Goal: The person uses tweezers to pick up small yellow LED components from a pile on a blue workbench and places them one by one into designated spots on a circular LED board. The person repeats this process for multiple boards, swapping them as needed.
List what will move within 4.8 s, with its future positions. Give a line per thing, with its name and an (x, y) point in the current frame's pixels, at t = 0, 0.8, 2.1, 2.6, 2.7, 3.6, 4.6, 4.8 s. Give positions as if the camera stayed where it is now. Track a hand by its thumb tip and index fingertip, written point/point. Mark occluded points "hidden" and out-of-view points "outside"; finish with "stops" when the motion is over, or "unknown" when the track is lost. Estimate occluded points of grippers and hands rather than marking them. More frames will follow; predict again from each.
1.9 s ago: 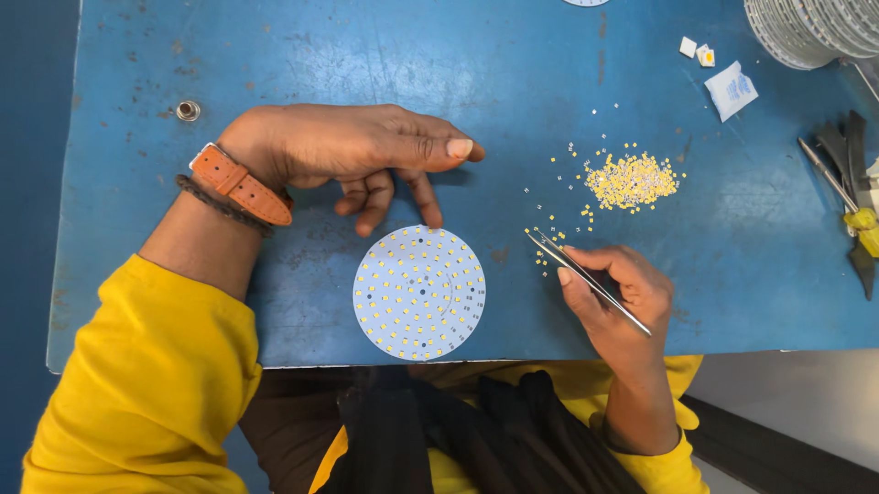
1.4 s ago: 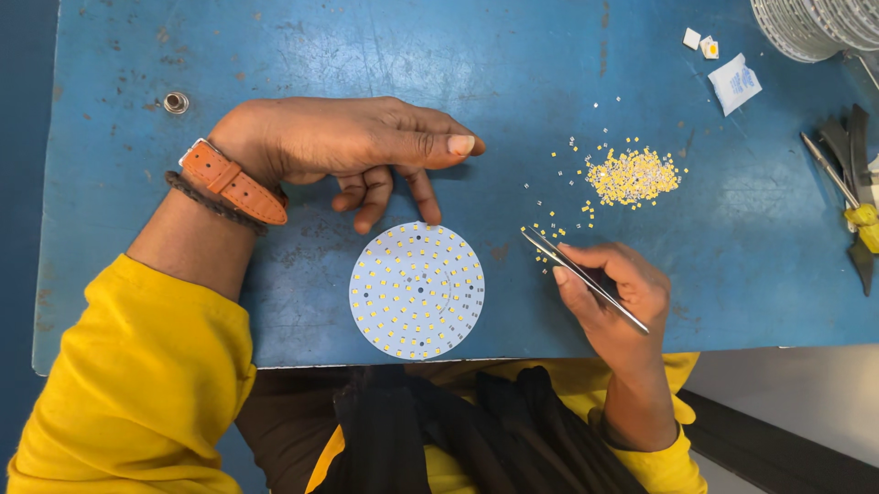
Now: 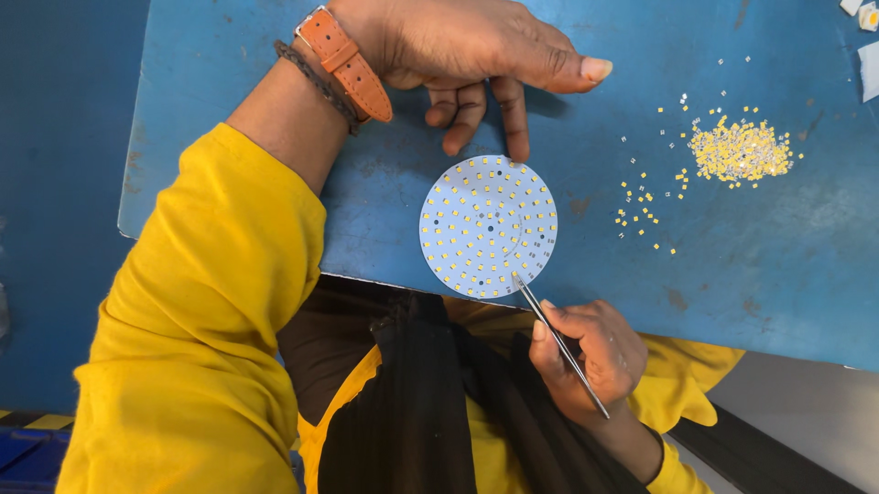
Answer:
metal tweezers: (562, 346) (669, 310) (540, 361) (601, 370) (615, 350) (659, 321) stops
left hand: (588, 77)/(545, 93) (553, 84)/(563, 86) (568, 82)/(549, 77) (552, 84)/(552, 82) (534, 88)/(548, 82) (506, 93)/(523, 91) stops
right hand: (536, 319)/(552, 312) (646, 286)/(661, 277) (524, 333)/(535, 328) (575, 339)/(597, 329) (593, 326)/(614, 316) (631, 299)/(652, 286) stops

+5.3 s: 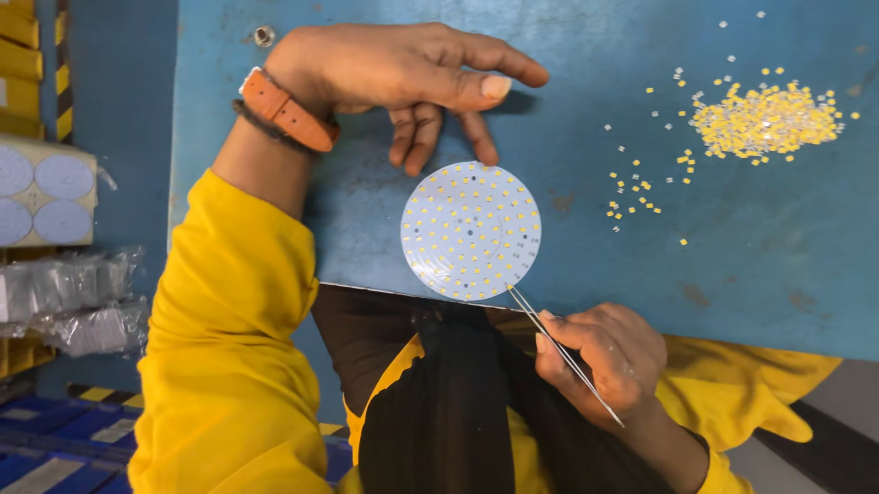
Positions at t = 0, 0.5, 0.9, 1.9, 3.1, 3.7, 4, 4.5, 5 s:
metal tweezers: (566, 357) (599, 367) (719, 335) (714, 323) (740, 269) (733, 283) (730, 281) (602, 352) (652, 328)
left hand: (501, 96)/(535, 76) (490, 98)/(530, 78) (466, 106)/(515, 88) (470, 109)/(519, 88) (506, 118)/(537, 92) (504, 124)/(532, 95) (506, 122)/(539, 93) (521, 107)/(554, 81) (512, 111)/(555, 82)
right hand: (541, 333)/(556, 320) (566, 337)/(588, 321) (681, 302)/(700, 295) (685, 293)/(709, 285) (709, 248)/(726, 232) (696, 266)/(713, 247) (699, 266)/(712, 245) (570, 324)/(585, 315) (621, 312)/(638, 294)

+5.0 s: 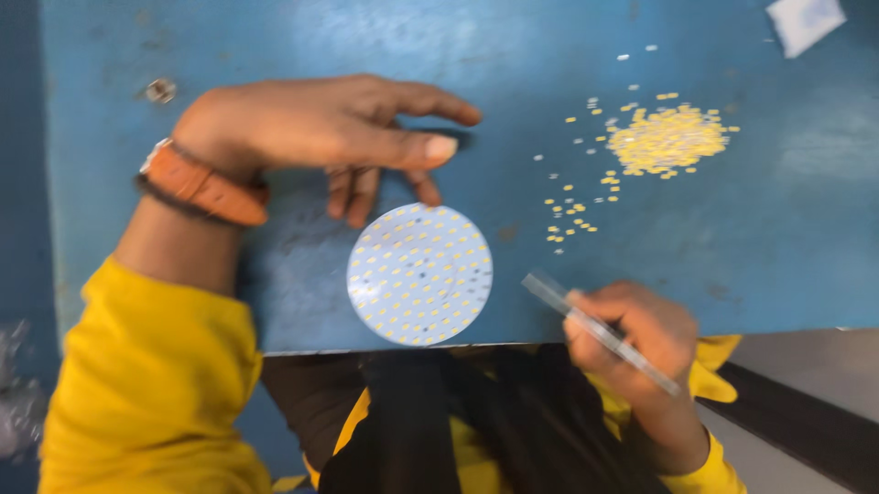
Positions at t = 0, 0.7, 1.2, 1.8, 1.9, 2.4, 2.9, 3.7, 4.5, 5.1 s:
metal tweezers: (600, 333) (619, 301) (611, 305) (608, 303) (614, 301) (591, 325) (578, 347) (626, 296) (567, 337) (643, 272)
left hand: (445, 152)/(479, 113) (436, 159)/(469, 118) (439, 158)/(465, 115) (439, 160)/(472, 116) (438, 160)/(471, 116) (462, 163)/(488, 121) (477, 168)/(492, 123) (475, 178)/(492, 130) (475, 167)/(496, 120) (467, 176)/(492, 131)
right hand: (570, 322)/(582, 303) (584, 289)/(601, 270) (577, 296)/(591, 271) (574, 293)/(587, 270) (580, 287)/(593, 269) (558, 325)/(565, 303) (537, 339)/(547, 321) (590, 278)/(603, 263) (528, 331)/(537, 312) (610, 253)/(619, 239)

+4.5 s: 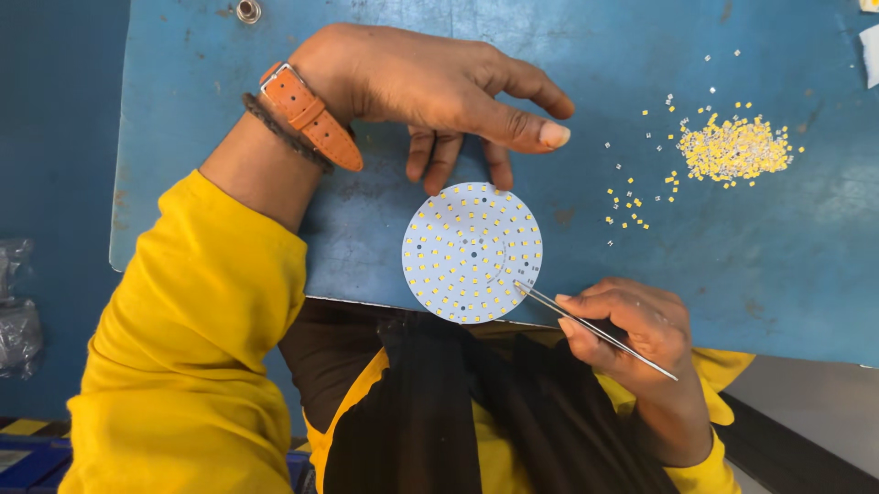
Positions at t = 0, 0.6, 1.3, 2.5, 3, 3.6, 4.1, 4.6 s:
metal tweezers: (596, 331) (677, 280) (657, 292) (670, 280) (665, 267) (628, 324) (633, 323) (680, 286)
left hand: (552, 144)/(562, 106) (541, 153)/(556, 116) (539, 155)/(553, 114) (559, 183)/(578, 141) (550, 190)/(568, 148) (566, 177)/(565, 141) (556, 179)/(572, 140) (539, 188)/(566, 148)
right hand: (558, 320)/(569, 303) (647, 258)/(657, 245) (622, 275)/(635, 263) (635, 270)/(643, 252) (634, 252)/(649, 234) (590, 325)/(596, 301) (602, 317)/(609, 294) (646, 269)/(660, 253)

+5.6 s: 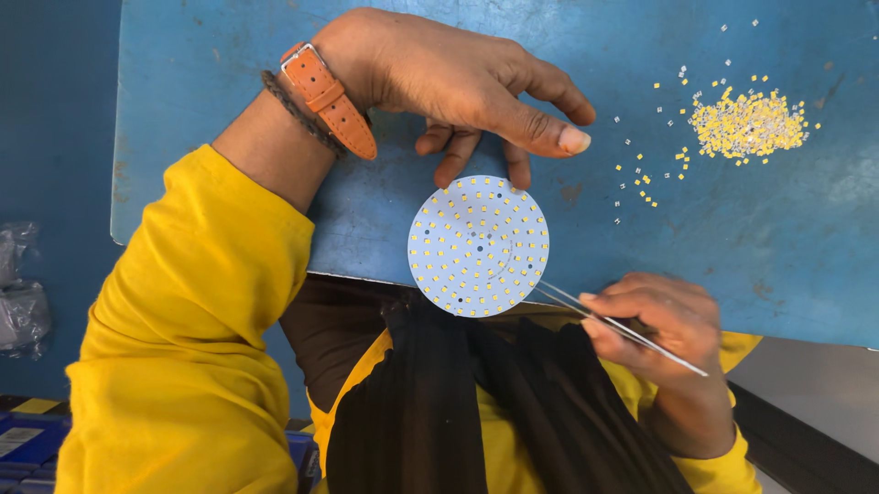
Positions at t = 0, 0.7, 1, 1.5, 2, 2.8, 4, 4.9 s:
metal tweezers: (621, 329) (625, 317) (649, 302) (643, 304) (554, 327) (550, 328) (618, 243) (835, 154)
round LED board with yellow LEDs: (478, 246) (478, 246) (478, 246) (478, 246) (478, 246) (478, 246) (478, 246) outside
left hand: (578, 149)/(575, 115) (579, 149)/(575, 115) (586, 137)/(586, 123) (600, 110)/(584, 116) (605, 114)/(590, 71) (603, 114)/(594, 78) (458, 303)/(475, 267) outside
right hand: (581, 320)/(596, 300) (586, 313)/(595, 292) (612, 296)/(625, 273) (611, 285)/(613, 276) (522, 311)/(533, 298) (517, 315)/(529, 298) (613, 240)/(624, 209) (806, 162)/(811, 138)

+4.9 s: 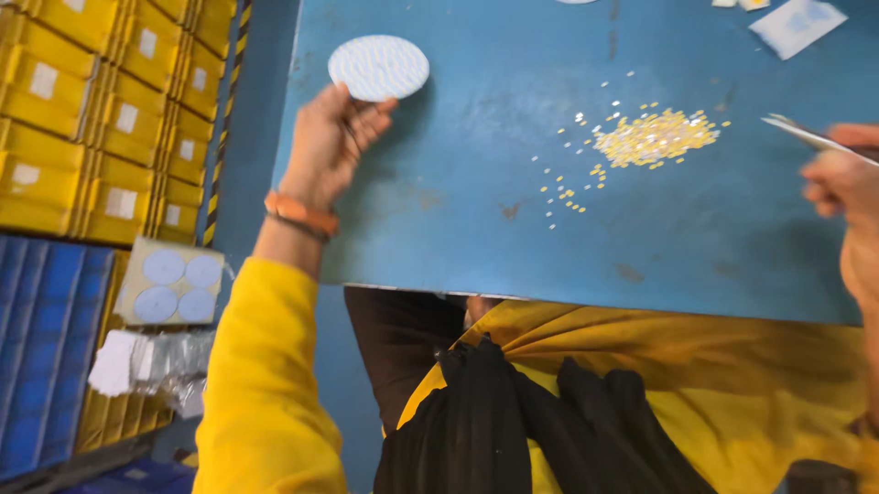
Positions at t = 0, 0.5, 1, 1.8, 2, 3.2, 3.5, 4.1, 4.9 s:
metal tweezers: (832, 144) hidden hidden (720, 216) (682, 229) outside (704, 173) (659, 292) (667, 103)
round LED board with yellow LEDs: (379, 67) outside (349, 15) (349, 15) (349, 15) (349, 15) hidden hidden hidden
blank round LED board: (577, 1) (577, 1) (544, 72) (488, 192) (473, 226) (434, 217) stops
pile of small yellow LEDs: (657, 139) (657, 139) (657, 139) (657, 139) (657, 139) (657, 139) (645, 156) (623, 178) (605, 135)
left hand: (338, 76)/(372, 71) outside outside (477, 61)/(535, 80) (470, 73)/(527, 109) (448, 67)/(504, 108) (445, 74)/(502, 105) (445, 85)/(505, 114) (460, 91)/(512, 121)

